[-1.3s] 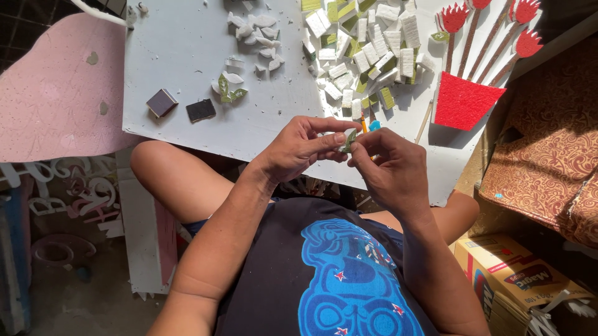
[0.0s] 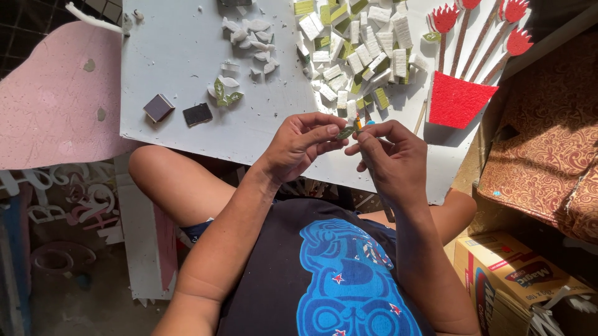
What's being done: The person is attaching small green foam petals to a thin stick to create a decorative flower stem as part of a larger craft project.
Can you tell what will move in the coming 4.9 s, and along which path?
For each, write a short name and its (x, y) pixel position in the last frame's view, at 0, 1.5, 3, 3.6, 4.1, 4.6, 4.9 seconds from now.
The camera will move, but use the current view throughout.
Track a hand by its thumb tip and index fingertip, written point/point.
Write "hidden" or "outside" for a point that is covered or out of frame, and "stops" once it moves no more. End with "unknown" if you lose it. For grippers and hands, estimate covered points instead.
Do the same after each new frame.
left hand: (333, 129)/(341, 119) (340, 138)/(349, 116) (341, 135)/(352, 113) (339, 138)/(351, 116) (340, 135)/(354, 113) stops

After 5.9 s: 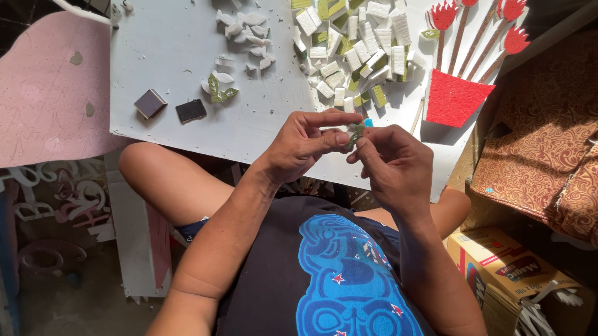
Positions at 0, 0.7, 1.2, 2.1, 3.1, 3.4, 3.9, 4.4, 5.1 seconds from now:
green and white foam leaf: (354, 136) (353, 135) (353, 133) (353, 127) (346, 127) (296, 111) (243, 89) (235, 81) (224, 70)
long thin metal blade: (370, 178) (370, 177) (378, 184) (372, 185) (365, 183) (368, 176) (355, 175) stops
left hand: (345, 136)/(358, 113) (343, 135)/(356, 113) (340, 132)/(355, 110) (350, 136)/(357, 111) (344, 132)/(351, 114) (296, 119)/(298, 97) (242, 93)/(250, 82) (204, 61)/(212, 49) (220, 71)/(223, 63)
right hand: (360, 143)/(358, 146) (358, 139)/(357, 141) (362, 138)/(362, 141) (359, 140)/(359, 143) (355, 141)/(355, 145) (352, 136)/(353, 139) (335, 142)/(335, 144) stops

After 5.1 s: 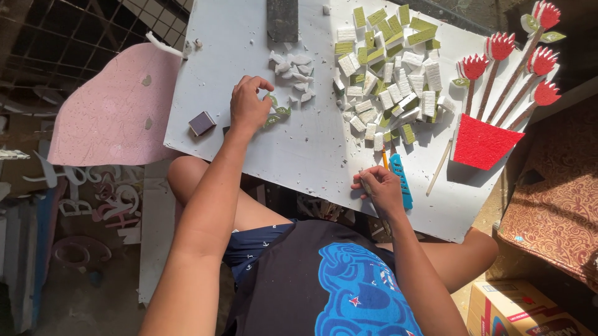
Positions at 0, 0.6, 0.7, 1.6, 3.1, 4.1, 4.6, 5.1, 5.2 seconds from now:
green and white foam leaf: (307, 96) (311, 93) (314, 92) (360, 157) (364, 160) stops
left hand: (265, 100)/(269, 94) (308, 101)/(307, 98) (318, 102)/(315, 89) (350, 154)/(360, 140) (357, 157)/(364, 144) stops
right hand: (362, 173)/(361, 176) (363, 174)/(362, 177) (363, 173)/(362, 176) (370, 161)/(367, 163) (371, 164)/(368, 168) (369, 168)/(366, 172) (376, 166)/(371, 167) (371, 168)/(368, 170) (370, 169)/(368, 172)

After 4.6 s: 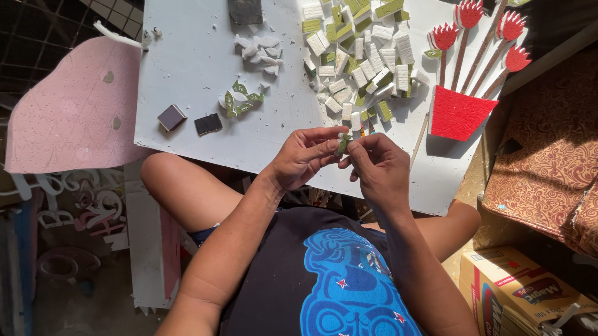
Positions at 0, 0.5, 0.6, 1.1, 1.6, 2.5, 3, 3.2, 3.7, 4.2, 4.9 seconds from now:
long thin metal blade: hidden hidden hidden (368, 203) (369, 204) (362, 196) (369, 189) (369, 189) hidden hidden hidden

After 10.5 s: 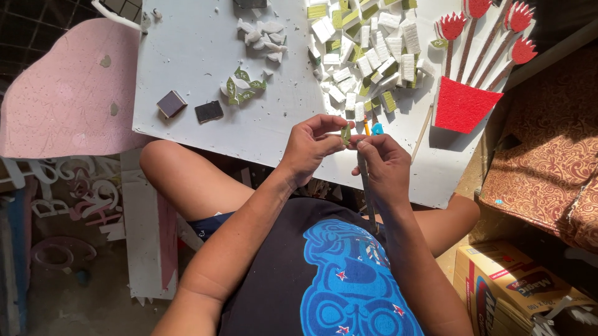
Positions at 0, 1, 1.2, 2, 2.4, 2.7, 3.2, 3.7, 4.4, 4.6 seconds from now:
green and white foam leaf: (346, 136) (332, 139) (343, 147) (351, 142) stops
long thin metal blade: (366, 189) (374, 192) (376, 201) hidden hidden hidden hidden hidden hidden hidden
left hand: (347, 143)/(346, 123) (328, 142)/(328, 126) (339, 150)/(339, 134) (344, 145)/(347, 128) (345, 145)/(347, 128) (345, 144)/(346, 127) (346, 145)/(347, 127) (348, 148)/(349, 130) (345, 145)/(348, 126) (345, 144)/(347, 126)
right hand: (362, 142)/(359, 144) (371, 151)/(369, 154) (371, 160)/(368, 164) (361, 144)/(357, 146) (362, 141)/(358, 143) (361, 140)/(356, 144) (362, 141)/(357, 145) (359, 146)/(357, 151) (365, 145)/(360, 149) (365, 145)/(361, 149)

